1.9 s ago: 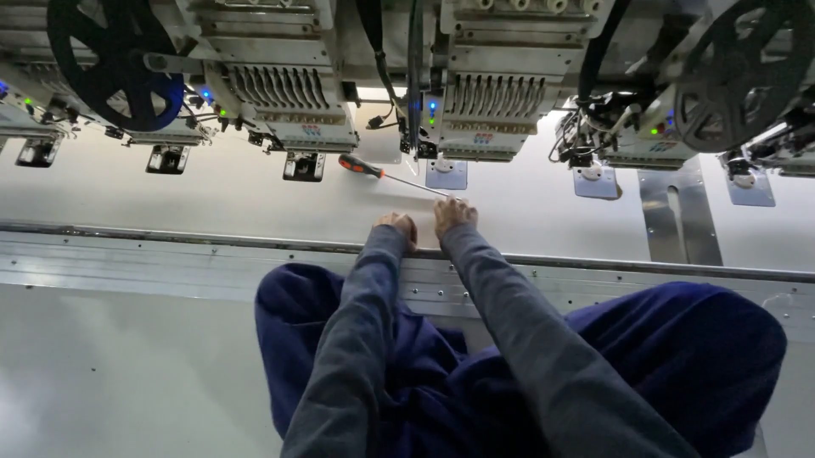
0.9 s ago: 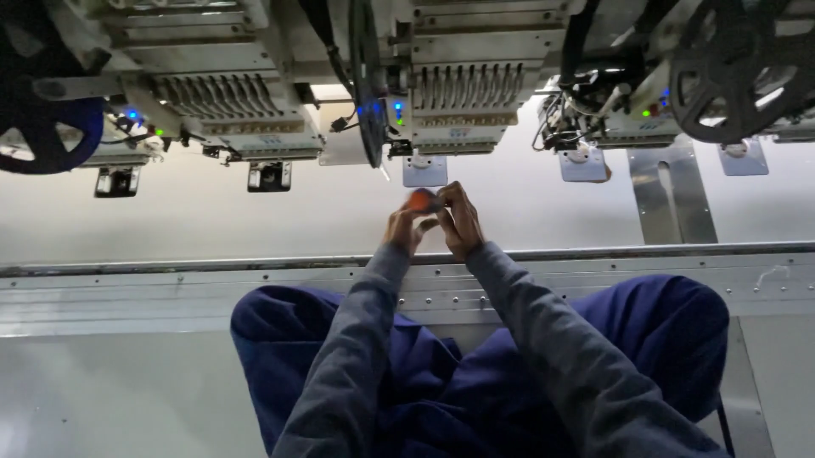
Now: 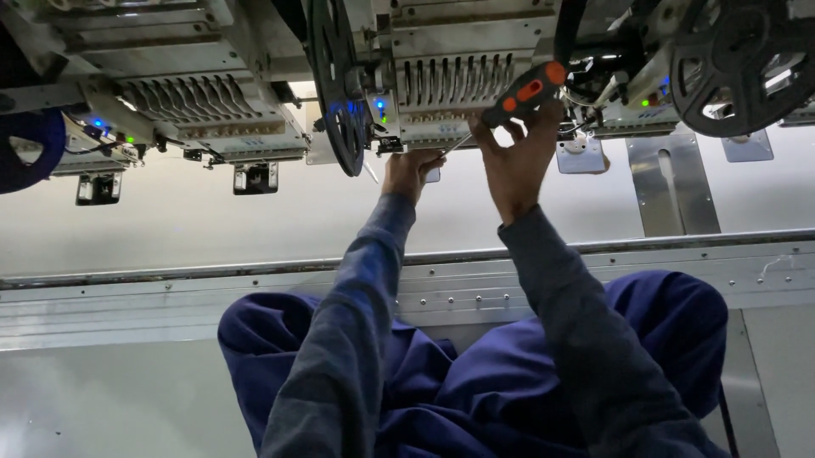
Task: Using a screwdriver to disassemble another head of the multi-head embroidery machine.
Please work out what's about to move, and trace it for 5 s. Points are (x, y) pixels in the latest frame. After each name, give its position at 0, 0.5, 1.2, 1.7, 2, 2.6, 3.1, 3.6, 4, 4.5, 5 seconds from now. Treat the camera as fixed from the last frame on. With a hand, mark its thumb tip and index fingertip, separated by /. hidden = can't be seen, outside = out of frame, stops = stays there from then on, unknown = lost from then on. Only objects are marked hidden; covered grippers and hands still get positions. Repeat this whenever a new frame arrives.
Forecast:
screwdriver with orange and black handle: (492, 118) (456, 119) (438, 135) (436, 127) (437, 125) (431, 131) (443, 122) (441, 122) (439, 125) (447, 128) (436, 127)
left hand: (450, 159)/(448, 152) (436, 163)/(434, 152) (441, 154)/(445, 150) (445, 150)/(449, 144) (445, 145)/(440, 141) (446, 146)/(443, 146) (448, 146)/(445, 142) (458, 142)/(452, 139) (452, 144)/(442, 142) (455, 144)/(449, 140) (437, 151)/(434, 147)
right hand: (472, 118)/(521, 87) (440, 130)/(485, 54) (422, 143)/(424, 116) (424, 137)/(426, 105) (423, 125)/(423, 96) (417, 134)/(413, 116) (418, 109)/(413, 109) (446, 77)/(446, 123) (434, 80)/(438, 125) (439, 125)/(444, 103) (426, 145)/(433, 105)

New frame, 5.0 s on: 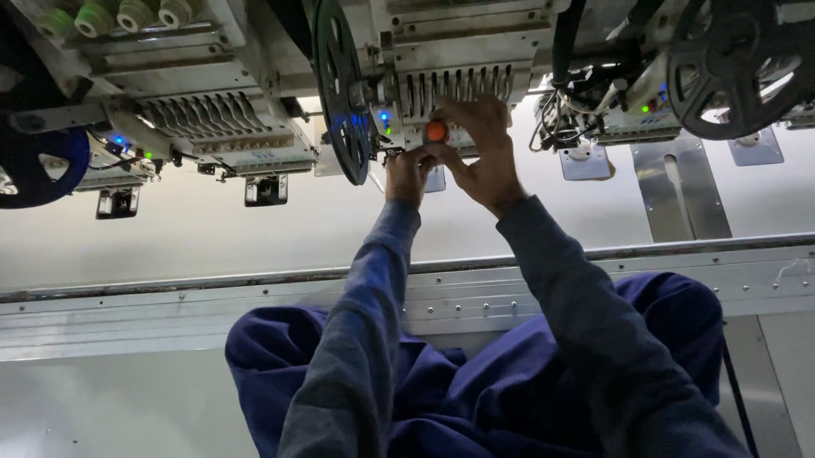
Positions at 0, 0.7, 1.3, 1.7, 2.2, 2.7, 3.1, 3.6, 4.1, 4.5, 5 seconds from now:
screwdriver with orange and black handle: (436, 135) (465, 141) (456, 145) (459, 136) (455, 137) (467, 149) (455, 147) (446, 140) (446, 138) (456, 137) (468, 132)
left hand: (439, 159)/(436, 155) (450, 164)/(447, 161) (446, 162)/(444, 163) (452, 161)/(446, 155) (452, 163)/(445, 155) (444, 161)/(444, 153) (444, 162)/(442, 157) (447, 161)/(441, 157) (442, 162)/(438, 157) (448, 163)/(447, 156) (432, 198)/(433, 183)
right hand: (426, 152)/(432, 113) (439, 152)/(460, 136) (440, 155)/(455, 140) (448, 150)/(457, 134) (447, 155)/(459, 129) (437, 159)/(454, 132) (449, 157)/(446, 125) (440, 156)/(448, 149) (437, 154)/(444, 146) (447, 155)/(449, 148) (453, 149)/(458, 144)

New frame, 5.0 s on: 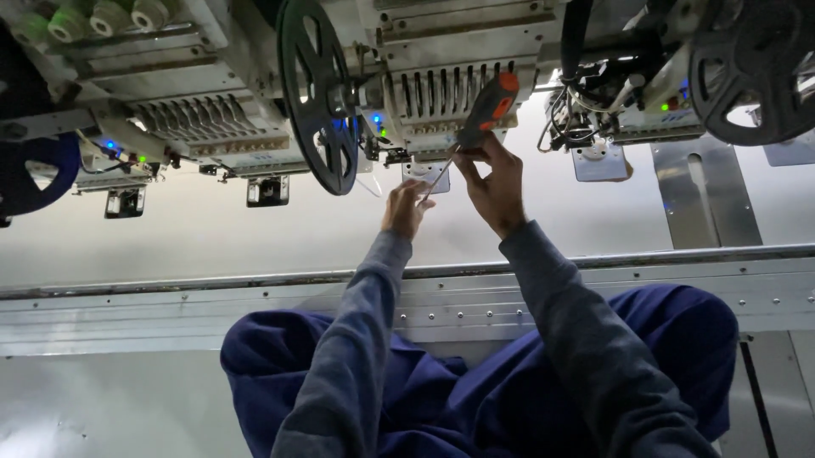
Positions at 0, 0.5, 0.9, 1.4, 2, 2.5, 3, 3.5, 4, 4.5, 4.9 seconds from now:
screwdriver with orange and black handle: (466, 137) (455, 164) (451, 220) (454, 213) (474, 225) (457, 236) (457, 236) (441, 229) (451, 228) (451, 229) (450, 236)
left hand: (438, 200)/(438, 186) (426, 235)/(431, 228) (434, 274)/(442, 265) (431, 268)/(435, 270) (420, 266)/(428, 260) (423, 258)/(425, 236) (420, 259)/(422, 234) stops
right hand: (453, 153)/(459, 148) (457, 177)/(457, 169) (457, 219)/(448, 214) (465, 213)/(452, 209) (489, 215)/(475, 213) (432, 221)/(429, 201) (413, 229)/(427, 196) (403, 218)/(419, 174) (409, 194)/(424, 164) (409, 192)/(423, 168) (428, 254)/(421, 221)

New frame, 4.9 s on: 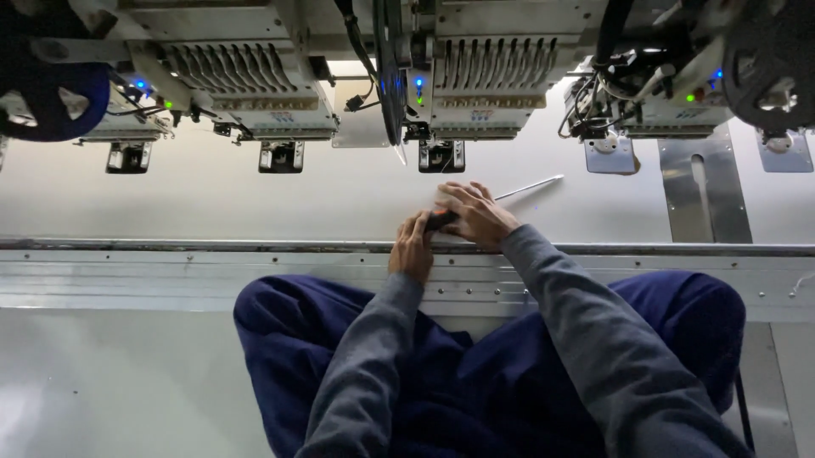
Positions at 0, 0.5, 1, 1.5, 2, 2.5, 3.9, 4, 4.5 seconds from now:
screwdriver with orange and black handle: (463, 211) (480, 198) (563, 173) (587, 154) (560, 135) (650, 167) (496, 80) (483, 90) (478, 79)
left hand: (430, 231)/(430, 209) (422, 230)/(427, 205) (433, 213)/(431, 195) (523, 198)/(516, 176) (512, 170)/(513, 162) (532, 208)/(524, 188) (427, 169)/(428, 163) (424, 153)/(419, 159) (456, 118)/(455, 104)
right hand: (439, 227)/(435, 195) (471, 208)/(469, 187) (555, 192)/(529, 126) (572, 170)/(578, 153) (550, 143)/(547, 125) (632, 182)/(638, 160) (486, 102)/(491, 62) (476, 98)/(483, 65) (465, 96)/(469, 66)

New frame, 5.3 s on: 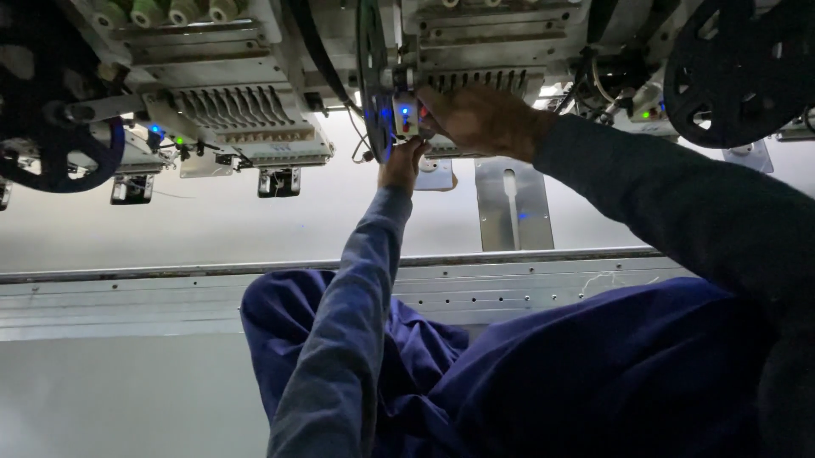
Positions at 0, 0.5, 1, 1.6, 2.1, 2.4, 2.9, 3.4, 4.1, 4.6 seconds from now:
screwdriver with orange and black handle: (425, 122) (430, 130) (442, 128) (435, 128) (431, 136) (434, 120) (431, 133) (429, 133) (427, 136) (411, 145)
left hand: (430, 145)/(428, 145) (428, 152)/(429, 153) (430, 152)/(429, 152) (430, 153)/(432, 150) (434, 154)/(441, 155) (425, 154)/(426, 144) (430, 157)/(429, 148) (430, 154)/(428, 145) (429, 152)/(423, 148) (418, 162)/(421, 155)
right hand: (428, 134)/(425, 103) (410, 125)/(415, 105) (462, 83)/(442, 104) (447, 83)/(444, 125) (434, 96)/(414, 100) (417, 123)/(444, 104) (442, 121)/(434, 105) (440, 120)/(427, 103) (429, 121)/(426, 107) (403, 149)/(400, 122)

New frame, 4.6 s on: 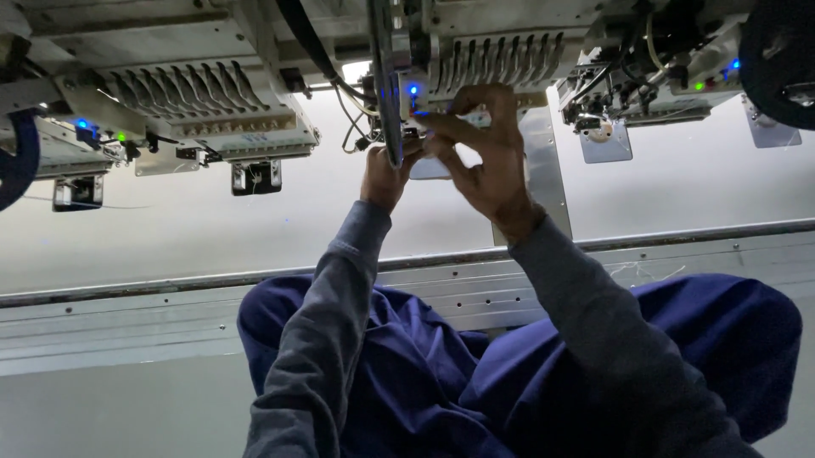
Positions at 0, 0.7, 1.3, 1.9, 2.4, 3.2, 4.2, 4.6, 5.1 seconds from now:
screwdriver with orange and black handle: (436, 140) (443, 121) (442, 128) (439, 129) (437, 129) (434, 125) (460, 124) (476, 140) (525, 142)
left hand: (426, 151)/(429, 143) (426, 147)/(429, 142) (431, 145)/(416, 146) (427, 147)/(424, 140) (432, 151)/(431, 147) (430, 152)/(429, 149) (411, 165)/(407, 159) (419, 181)/(420, 175) (451, 259)/(452, 254)
right hand: (426, 146)/(420, 110) (461, 125)/(443, 94) (412, 143)/(426, 130) (410, 148)/(427, 130) (426, 147)/(430, 133) (424, 142)/(433, 134) (433, 138)/(445, 132) (448, 151)/(455, 144) (501, 144)/(501, 134)

